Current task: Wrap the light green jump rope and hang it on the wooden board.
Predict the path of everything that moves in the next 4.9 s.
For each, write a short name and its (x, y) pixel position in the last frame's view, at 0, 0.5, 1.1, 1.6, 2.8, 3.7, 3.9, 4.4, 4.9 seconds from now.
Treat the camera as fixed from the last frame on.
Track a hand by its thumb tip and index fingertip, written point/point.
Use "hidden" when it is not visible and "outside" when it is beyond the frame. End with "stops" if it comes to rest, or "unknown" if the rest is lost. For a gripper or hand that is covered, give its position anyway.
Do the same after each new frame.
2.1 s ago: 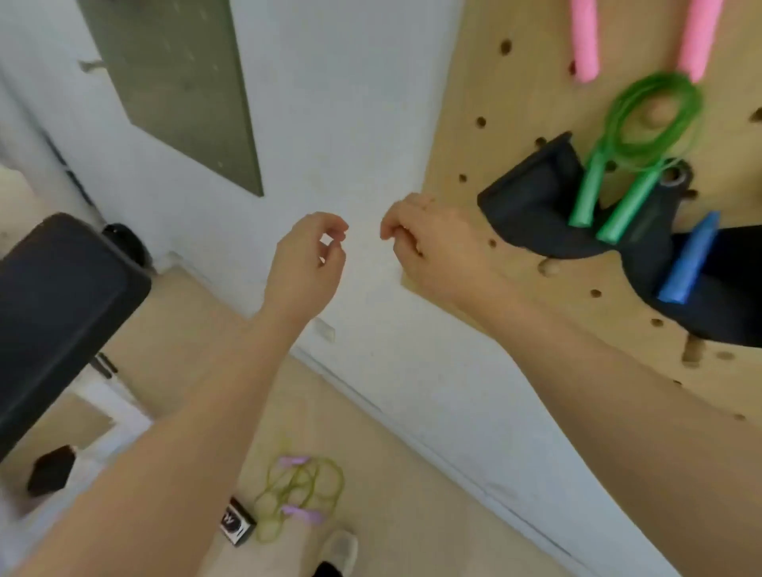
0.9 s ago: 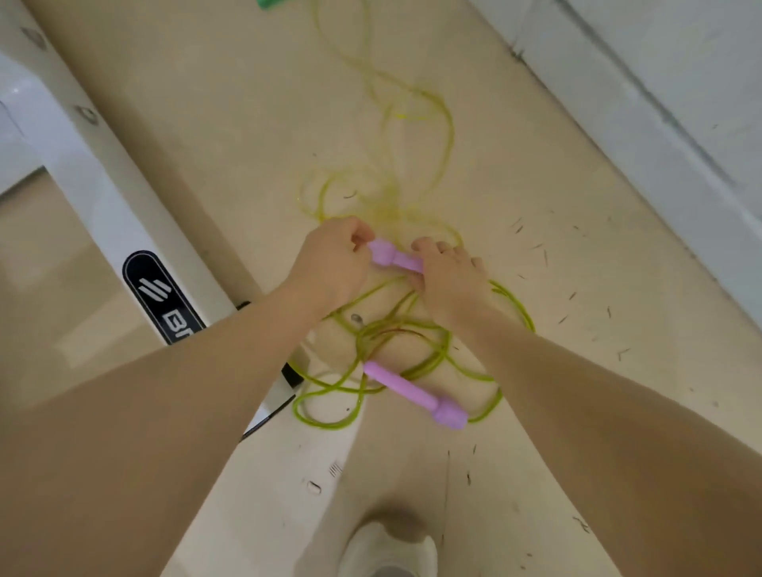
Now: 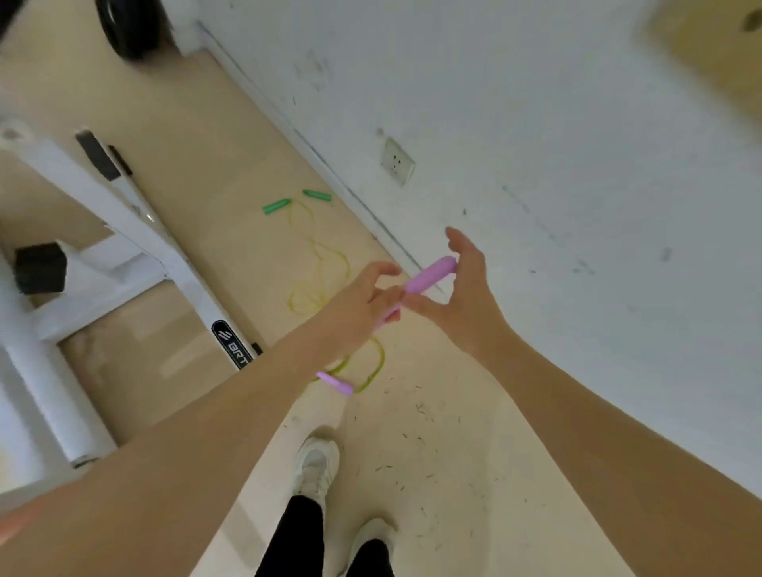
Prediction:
left hand: (402, 285)/(406, 274) (692, 341)/outside unknown

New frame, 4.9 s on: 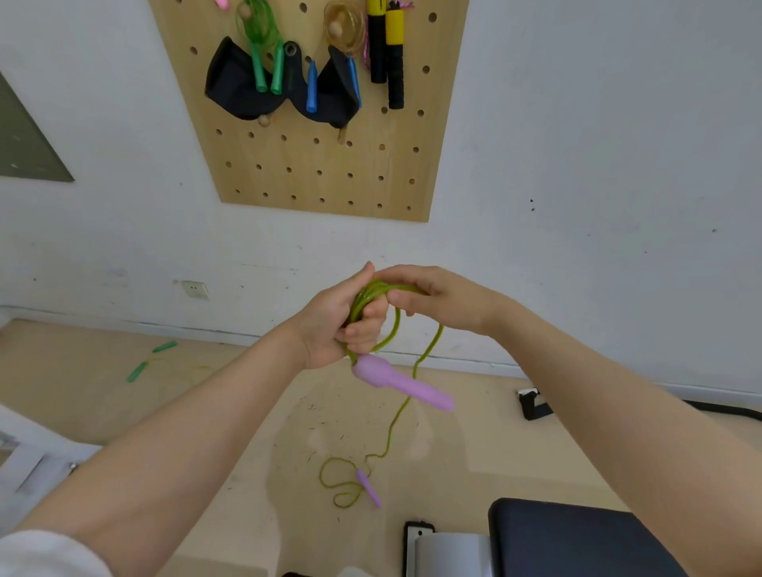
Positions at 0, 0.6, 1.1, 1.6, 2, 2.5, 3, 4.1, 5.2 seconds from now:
light green jump rope with purple handles: (371, 303) (400, 322) (395, 313) (400, 298) (393, 272) (377, 277) (325, 272) (342, 252) (371, 299)
left hand: (373, 264)/(371, 315) (404, 269)/(388, 301) (392, 260)/(380, 291) (378, 236)/(388, 272) (378, 217)/(400, 254) (357, 214)/(364, 254) (321, 213)/(343, 216) (305, 186)/(321, 210) (357, 247)/(374, 277)
right hand: (385, 297)/(366, 290) (403, 283)/(397, 283) (415, 294)/(401, 291) (429, 281)/(410, 274) (409, 272)/(392, 266) (372, 279)/(371, 299) (415, 320)/(418, 337) (392, 328)/(374, 336) (368, 245)/(372, 237)

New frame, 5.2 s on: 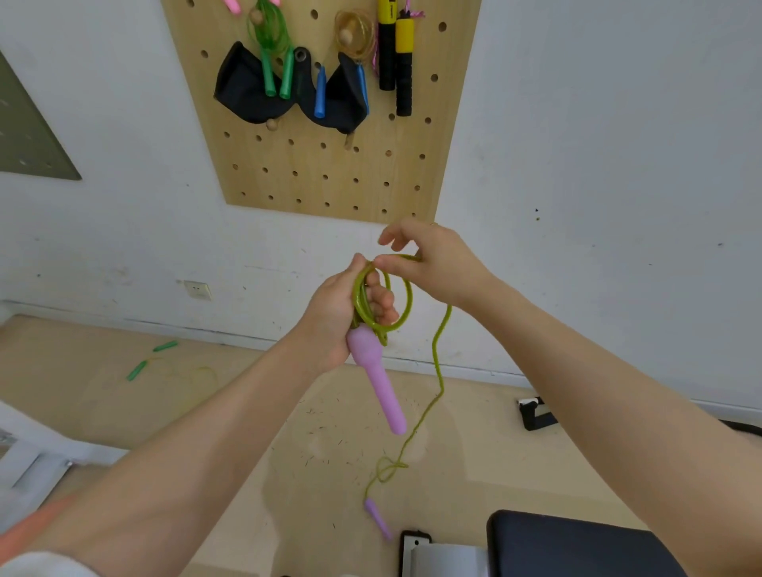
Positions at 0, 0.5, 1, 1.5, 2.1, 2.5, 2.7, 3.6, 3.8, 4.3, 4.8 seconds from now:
light green jump rope with purple handles: (375, 307) (385, 325) (379, 324) (266, 236) (242, 302) (229, 326) (205, 276) (178, 328) (185, 280) (187, 294) (201, 287)
left hand: (362, 254)/(379, 285) (391, 271)/(399, 305) (360, 252)/(350, 296) (216, 178)/(253, 166) (274, 262)/(273, 292) (206, 263)/(179, 309) (130, 223)/(171, 232) (149, 258)/(150, 315) (109, 232)/(111, 265) (220, 285)/(246, 301) (245, 298)/(234, 333)
right hand: (374, 253)/(378, 244) (390, 283)/(360, 236) (369, 299)/(364, 317) (360, 306)/(352, 320) (242, 294)/(270, 268) (244, 221)/(264, 266) (273, 307)/(268, 354) (199, 275)/(227, 282) (259, 298)/(245, 315) (223, 376)/(232, 375) (259, 353)/(272, 347)

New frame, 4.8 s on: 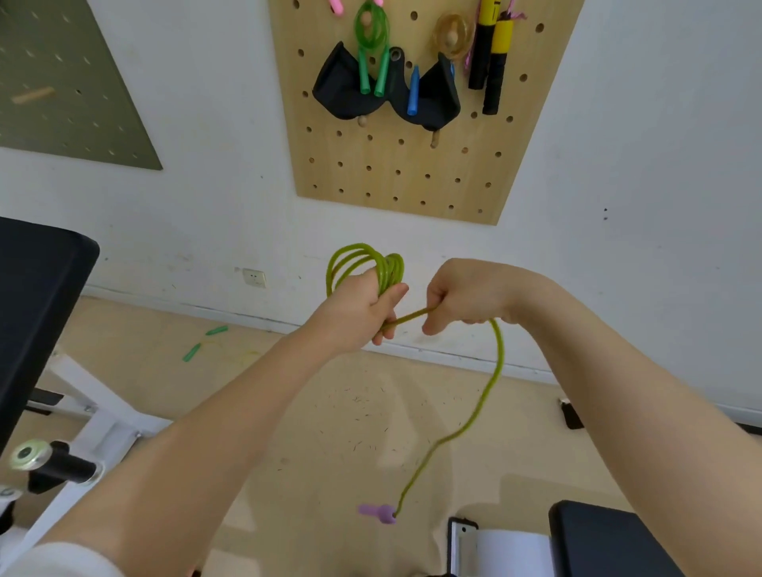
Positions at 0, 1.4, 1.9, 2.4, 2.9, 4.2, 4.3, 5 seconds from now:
light green jump rope with purple handles: (369, 269) (371, 341) (391, 344) (368, 296) (317, 264) (386, 333) (391, 331) (373, 316)
left hand: (405, 280)/(395, 311) (372, 292)/(386, 343) (392, 329)/(382, 336) (348, 256)/(355, 269) (341, 259)/(350, 278) (403, 332)/(399, 324) (406, 327)/(402, 309) (359, 295)/(353, 280)
right hand: (420, 330)/(437, 324) (376, 329)/(394, 315) (374, 298)/(377, 318) (388, 279)/(386, 321) (399, 350)/(365, 365) (388, 318)/(387, 307) (401, 306)/(392, 304) (386, 338)/(407, 324)

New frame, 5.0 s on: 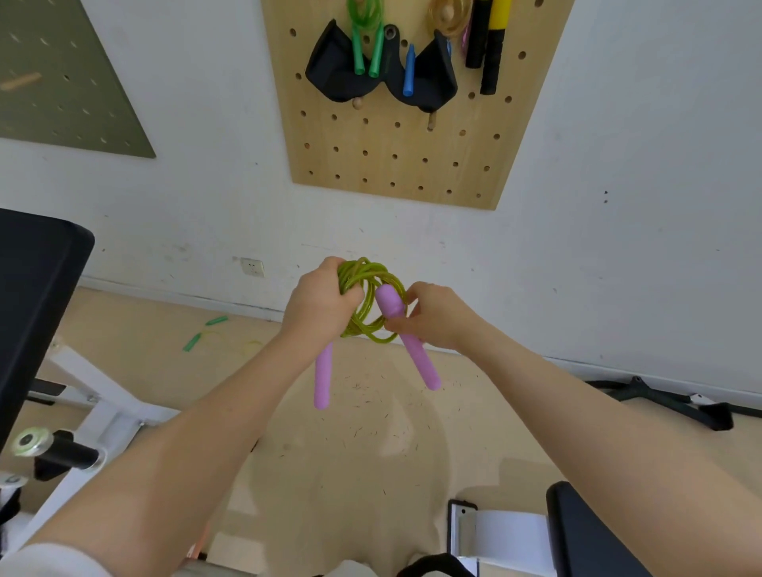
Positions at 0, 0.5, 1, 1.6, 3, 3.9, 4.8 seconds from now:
light green jump rope with purple handles: (369, 300) (362, 303) (366, 299) (351, 293) (379, 315) (388, 331) (383, 301)
left hand: (354, 279)/(348, 264) (353, 293)/(349, 294) (357, 274)/(356, 287) (349, 290)/(328, 262) (386, 286)/(392, 282) (375, 311)/(389, 307) (372, 300)/(386, 277)
right hand: (382, 321)/(403, 308) (390, 291)/(402, 283) (409, 275)/(409, 261) (407, 351)/(362, 334) (380, 290)/(381, 275) (357, 248)/(351, 218) (392, 233)/(375, 229)

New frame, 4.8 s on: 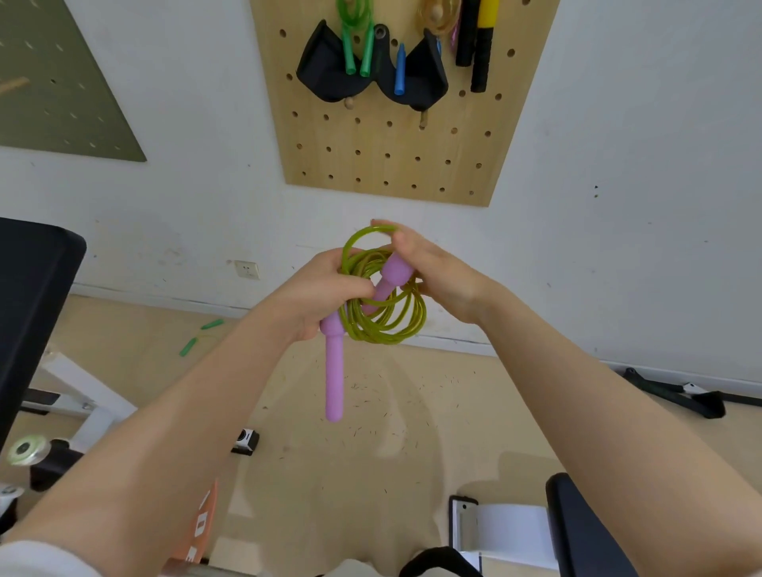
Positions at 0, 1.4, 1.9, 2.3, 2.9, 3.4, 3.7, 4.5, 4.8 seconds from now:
light green jump rope with purple handles: (381, 297) (388, 260) (389, 261) (387, 249) (377, 233) (367, 259) (374, 243) (377, 157) (380, 141)
left hand: (370, 297)/(383, 274) (377, 243)/(378, 250) (375, 258)/(384, 260) (372, 243)/(383, 250) (365, 206)/(381, 199) (375, 235)/(388, 228) (385, 220)/(392, 188) (394, 119)/(359, 69) (379, 137)/(378, 121)
right hand: (388, 229)/(371, 226) (394, 255)/(394, 256) (406, 247)/(381, 252) (397, 229)/(405, 204) (372, 224)/(359, 204) (368, 252)/(364, 184) (378, 232)/(367, 231) (386, 131)/(377, 129) (384, 118)/(381, 115)

